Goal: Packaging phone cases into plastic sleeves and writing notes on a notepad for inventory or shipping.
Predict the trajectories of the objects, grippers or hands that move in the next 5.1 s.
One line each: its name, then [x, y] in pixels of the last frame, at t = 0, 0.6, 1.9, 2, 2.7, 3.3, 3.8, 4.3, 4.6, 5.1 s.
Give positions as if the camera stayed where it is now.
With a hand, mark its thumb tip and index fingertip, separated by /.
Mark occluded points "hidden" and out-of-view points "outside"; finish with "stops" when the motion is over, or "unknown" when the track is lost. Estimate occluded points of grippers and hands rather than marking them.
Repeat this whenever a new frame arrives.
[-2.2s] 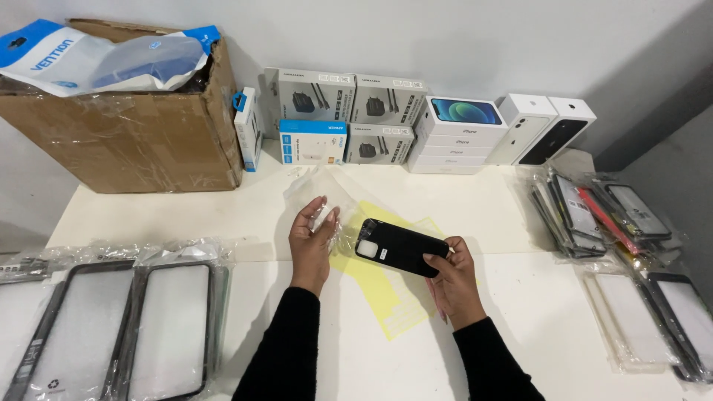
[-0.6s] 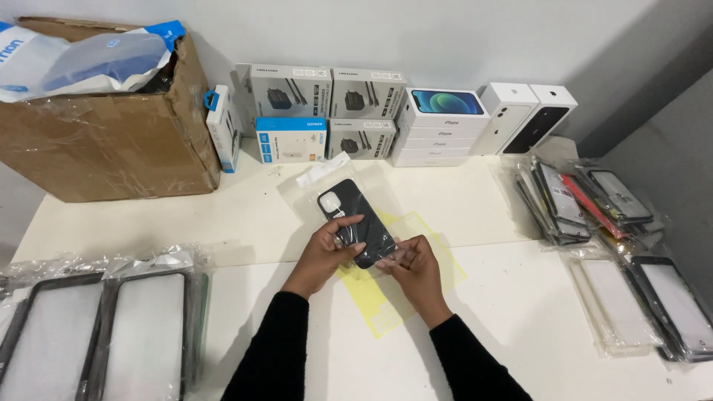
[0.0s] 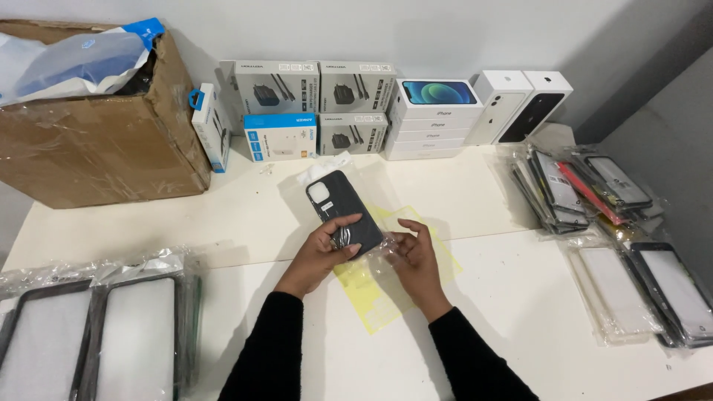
black phone case: [344, 214] [369, 218] [369, 223] [368, 223] [352, 230] [352, 230] [354, 231] [350, 230] stops
clear plastic sleeve with white header: [346, 214] [366, 214] [369, 222] [368, 221] [351, 225] [351, 225] [353, 226] [349, 225] stops
left hand: [361, 251]/[358, 218] [351, 241]/[343, 197] [364, 255]/[332, 196] [361, 256]/[331, 196] [345, 240]/[336, 216] [344, 268]/[343, 265] [344, 260]/[341, 256] [342, 259]/[347, 242] [341, 260]/[345, 248] [338, 258]/[341, 246]
right hand: [385, 255]/[401, 224] [393, 249]/[396, 240] [387, 246]/[402, 234] [392, 240]/[400, 235] [377, 258]/[369, 255] [370, 258]/[372, 255] [369, 250]/[377, 248] [371, 249]/[381, 244] [372, 249]/[357, 241] [375, 255]/[367, 237]

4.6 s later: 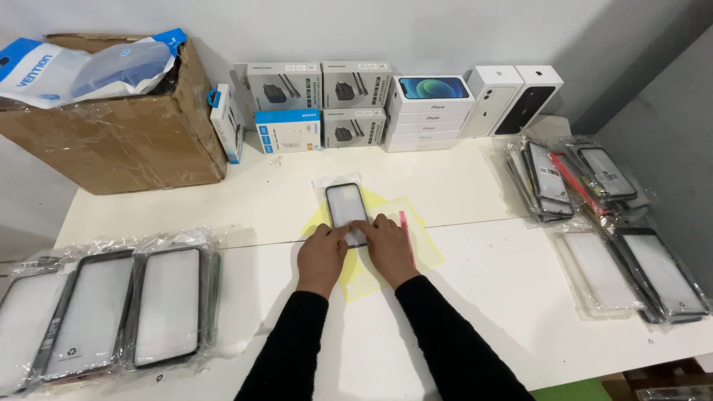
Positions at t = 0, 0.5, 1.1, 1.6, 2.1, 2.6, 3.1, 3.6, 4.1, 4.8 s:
black phone case: [348, 215] [347, 214] [344, 214] [362, 196] [342, 206] [340, 209] [334, 211] [342, 217] [347, 214] [216, 276]
clear plastic sleeve with white header: [346, 211] [346, 210] [342, 210] [360, 192] [337, 202] [337, 203] [331, 207] [342, 211] [347, 208] [214, 267]
left hand: [342, 243]/[345, 233] [339, 241]/[342, 230] [331, 237]/[333, 230] [329, 223]/[310, 205] [335, 231]/[301, 200] [335, 230]/[302, 200] [331, 231]/[323, 212] [333, 230]/[325, 205] [350, 240]/[318, 202] [177, 358]/[116, 315]
right hand: [370, 233]/[356, 226] [373, 239]/[366, 222] [353, 248]/[347, 246] [392, 213]/[388, 214] [368, 225]/[378, 210] [361, 234]/[379, 221] [349, 249]/[343, 241] [362, 238]/[370, 219] [364, 234]/[376, 215] [232, 308]/[248, 263]

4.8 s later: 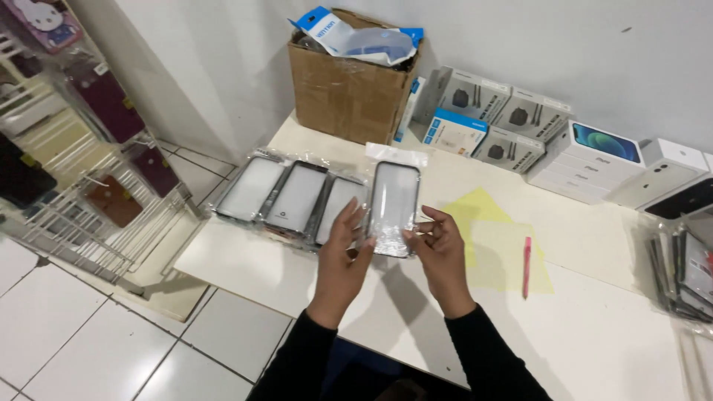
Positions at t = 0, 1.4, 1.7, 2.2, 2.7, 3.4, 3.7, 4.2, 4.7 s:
black phone case: [394, 208] [253, 189] stops
clear plastic sleeve with white header: [394, 202] [256, 185] stops
translucent phone case with dark rim: outside outside outside outside outside outside outside outside [571, 274]
clear plastic sleeve with red sticker: outside outside outside outside outside outside outside outside [568, 268]
white foam insert: outside outside outside outside outside outside outside outside [570, 276]
left hand: [373, 243]/[352, 198] [233, 206]/[244, 188] [391, 245]/[411, 235] [490, 291]/[493, 266] [498, 290]/[503, 260] outside outside outside [566, 288]/[565, 270]
right hand: [404, 234]/[423, 209] [319, 188]/[321, 180] [480, 250]/[484, 246] [492, 283]/[499, 269] [521, 287]/[530, 274] outside outside outside [589, 323]/[606, 314]

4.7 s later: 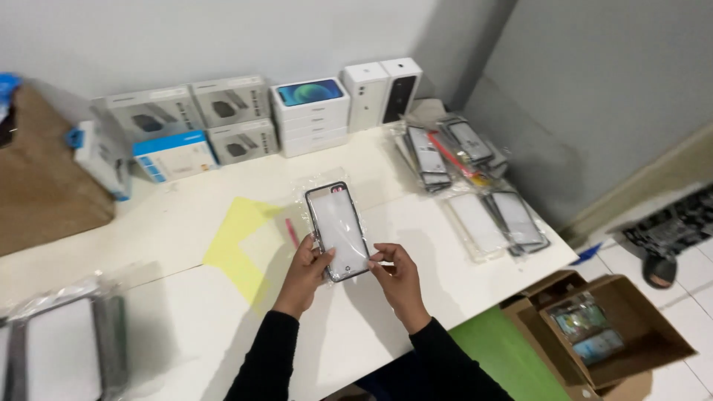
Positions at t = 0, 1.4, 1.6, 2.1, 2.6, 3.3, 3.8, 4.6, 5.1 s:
translucent phone case with dark rim: [338, 231] [230, 237] [238, 261] [256, 302] [207, 226] [195, 239] [205, 244] [178, 234] [199, 232]
clear plastic sleeve with red sticker: [335, 225] [222, 229] [224, 228] [164, 239] [136, 217] stops
white foam insert: [338, 233] [222, 237] [228, 261] [240, 300] [185, 222] [177, 233] [176, 236] [213, 176] [186, 156]
left hand: [334, 250]/[329, 232] [202, 223]/[213, 212] [203, 223]/[215, 209] [164, 241]/[125, 213] [145, 215]/[171, 198] [157, 230]/[200, 214] [175, 234]/[215, 225] [135, 222]/[174, 209] [181, 222]/[187, 212]
right hand: [368, 262]/[375, 246] [263, 264]/[254, 276] [255, 291]/[259, 302] [286, 337]/[302, 340] [225, 265]/[230, 268] [199, 229]/[207, 215] [197, 237]/[209, 206] [261, 203]/[260, 180] [219, 222]/[213, 210]

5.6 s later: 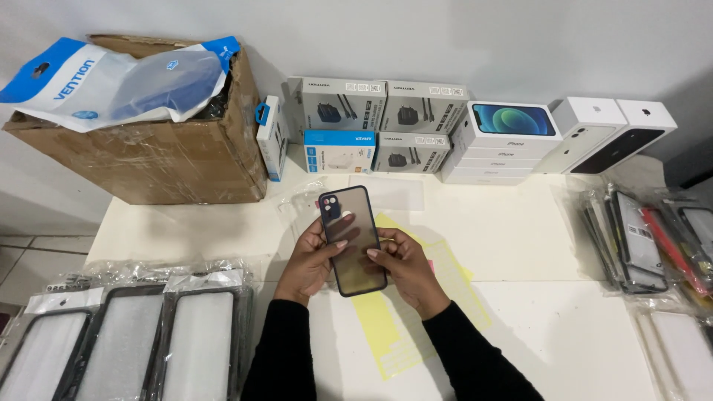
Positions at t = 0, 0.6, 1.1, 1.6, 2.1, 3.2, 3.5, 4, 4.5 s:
translucent phone case with dark rim: [352, 241] [389, 213] [378, 210] stops
clear plastic sleeve with red sticker: [303, 221] [303, 221] [310, 229] [309, 250] [342, 228] [359, 238] [359, 237] [358, 236] [341, 230]
pink pen: [432, 274] [432, 274] [432, 274] [432, 274] [432, 274] hidden hidden hidden [439, 306]
left hand: [346, 244]/[341, 212] [311, 222]/[296, 206] [305, 224]/[295, 209] [303, 227]/[298, 210] [277, 220]/[321, 198] [344, 241]/[348, 215] [345, 240]/[348, 215] [344, 239]/[344, 212] [333, 239]/[318, 202]
right hand: [369, 251]/[371, 232] [410, 231]/[406, 222] [401, 236]/[396, 220] [361, 262]/[358, 237] [365, 256]/[385, 246] [384, 246]/[389, 215] [386, 246]/[388, 214] [386, 248]/[390, 214] [435, 308]/[456, 314]

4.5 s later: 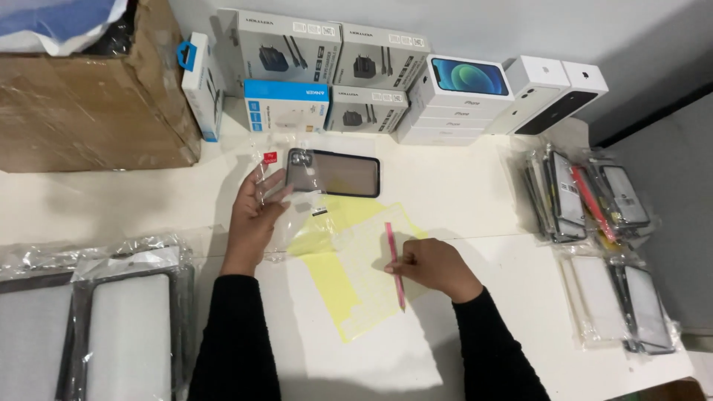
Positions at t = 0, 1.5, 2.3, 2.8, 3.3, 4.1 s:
pink pen: [396, 266] [397, 302] [400, 302] [400, 302] [398, 305] [402, 294]
left hand: [284, 205]/[264, 164] [280, 198]/[260, 160] [280, 203]/[260, 161] [280, 202]/[262, 160] [277, 195]/[261, 160] [268, 194]/[261, 168]
right hand: [393, 269]/[412, 273] [361, 289]/[378, 304] [366, 286]/[378, 301] [368, 286]/[380, 301] [358, 283]/[374, 297] [364, 279]/[382, 295]

